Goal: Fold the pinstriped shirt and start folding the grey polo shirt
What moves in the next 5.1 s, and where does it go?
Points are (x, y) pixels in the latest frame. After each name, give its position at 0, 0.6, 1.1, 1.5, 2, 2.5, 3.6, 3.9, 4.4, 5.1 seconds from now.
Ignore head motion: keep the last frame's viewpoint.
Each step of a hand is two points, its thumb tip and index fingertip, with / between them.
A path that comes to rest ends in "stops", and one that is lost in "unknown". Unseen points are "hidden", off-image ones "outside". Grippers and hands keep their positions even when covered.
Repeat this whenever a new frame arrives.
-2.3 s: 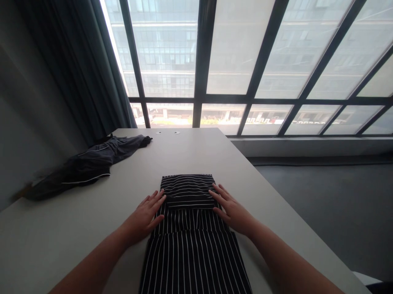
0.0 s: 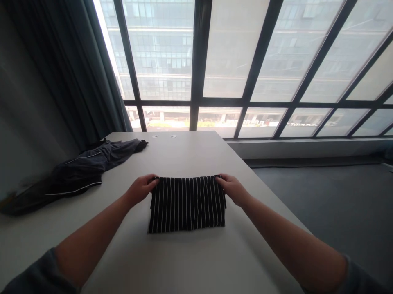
black pinstriped shirt: (187, 204) (185, 204) (185, 203) (185, 203) (185, 203) (186, 201) (189, 210) (189, 215) stops
left hand: (161, 181)/(161, 184) (157, 181)/(157, 180) (185, 197)/(188, 185) (174, 192)/(172, 182) (167, 207)/(169, 189) (150, 223)/(168, 207) (156, 197)/(159, 198) (157, 200)/(156, 202) (186, 216)/(186, 201) (169, 207)/(169, 195)
right hand: (214, 178)/(212, 182) (211, 181)/(210, 178) (190, 195)/(188, 183) (192, 193)/(196, 182) (203, 204)/(201, 187) (220, 219)/(202, 202) (220, 190)/(217, 188) (216, 198)/(213, 190) (198, 212)/(195, 196) (205, 207)/(208, 192)

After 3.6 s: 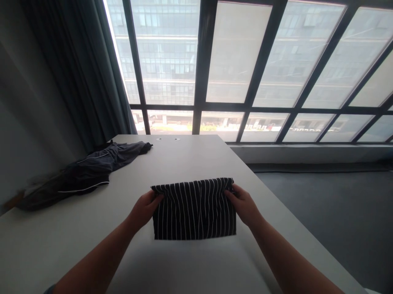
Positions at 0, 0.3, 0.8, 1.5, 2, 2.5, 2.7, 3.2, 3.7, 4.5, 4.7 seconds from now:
black pinstriped shirt: (194, 209) (193, 215) (194, 215) (194, 215) (194, 215) (194, 215) (193, 215) (195, 191) (214, 157) (221, 155) (221, 153)
left hand: (163, 196)/(165, 197) (163, 199)/(162, 201) (190, 216)/(191, 201) (174, 207)/(173, 196) (170, 245)/(187, 234) (160, 233)/(173, 232) (159, 227)/(169, 226) (158, 220)/(166, 210) (161, 219)/(166, 213) stops
right hand: (224, 191)/(221, 189) (220, 199)/(217, 192) (202, 213)/(199, 196) (209, 208)/(212, 194) (210, 206)/(207, 192) (210, 201)/(204, 195) (209, 204)/(197, 190) (208, 180)/(201, 179) (225, 162)/(223, 158) (211, 162)/(214, 157) (212, 161)/(214, 157)

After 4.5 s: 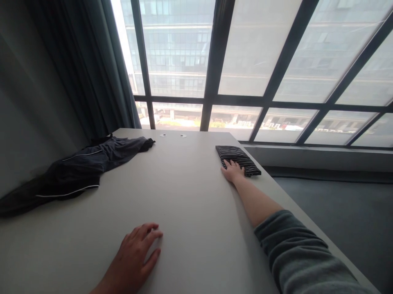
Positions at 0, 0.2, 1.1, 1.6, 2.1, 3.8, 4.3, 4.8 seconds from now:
grey polo shirt: (88, 164) (88, 164) (88, 164) (88, 164) (88, 164) (163, 197) (164, 202) (172, 209)
left hand: (153, 247)/(161, 236) (153, 248)/(161, 236) (157, 242)/(165, 226) (157, 228)/(159, 208) (84, 197)/(74, 189) (157, 265)/(169, 239) (156, 239)/(164, 234) (157, 275)/(177, 255)
right hand: (222, 166)/(225, 160) (223, 165)/(225, 159) (210, 173)/(211, 163) (190, 213)/(188, 198) (196, 292)/(185, 253) (199, 274)/(192, 229) (194, 286)/(182, 257) unknown

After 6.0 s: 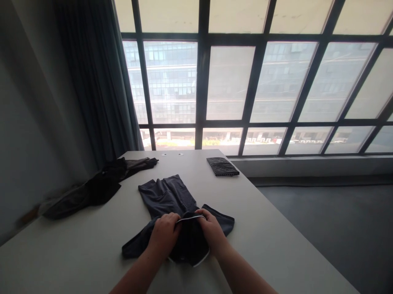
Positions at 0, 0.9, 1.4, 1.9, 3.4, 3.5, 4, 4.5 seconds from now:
left hand: (179, 224)/(181, 225) (174, 215)/(171, 219) (169, 210)/(172, 216) (177, 231)/(175, 225) (161, 216)/(165, 217) (171, 220)/(176, 220) (183, 228)/(186, 228) (176, 221)/(177, 223)
right hand: (196, 217)/(194, 215) (200, 214)/(202, 217) (204, 211)/(208, 216) (199, 217)/(201, 215) (197, 222)/(197, 215) (195, 221)/(196, 217) (193, 226)/(194, 220) (193, 222)/(194, 226)

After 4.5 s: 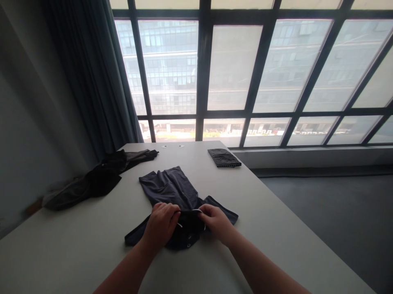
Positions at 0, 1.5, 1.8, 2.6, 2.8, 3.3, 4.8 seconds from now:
left hand: (178, 212)/(180, 214) (177, 211)/(179, 213) (168, 210)/(171, 207) (172, 210)/(171, 204) (172, 208)/(169, 201) (162, 205)/(160, 199) (164, 207)/(163, 197)
right hand: (195, 213)/(197, 216) (186, 233)/(199, 232) (202, 215)/(208, 224) (184, 243)/(184, 237) (185, 246)/(185, 237) (197, 237)/(196, 232) (204, 212)/(204, 209)

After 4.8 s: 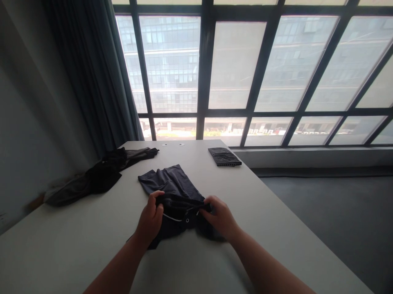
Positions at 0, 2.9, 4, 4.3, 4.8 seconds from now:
grey polo shirt: (178, 204) (211, 196) (185, 200) stops
left hand: (163, 204)/(163, 195) (54, 72)/(89, 95) (153, 181)/(153, 178) (149, 182)/(146, 177) (146, 182)/(139, 180)
right hand: (202, 210)/(203, 207) (338, 58)/(329, 73) (217, 178)/(216, 175) (216, 178)/(215, 174) unknown

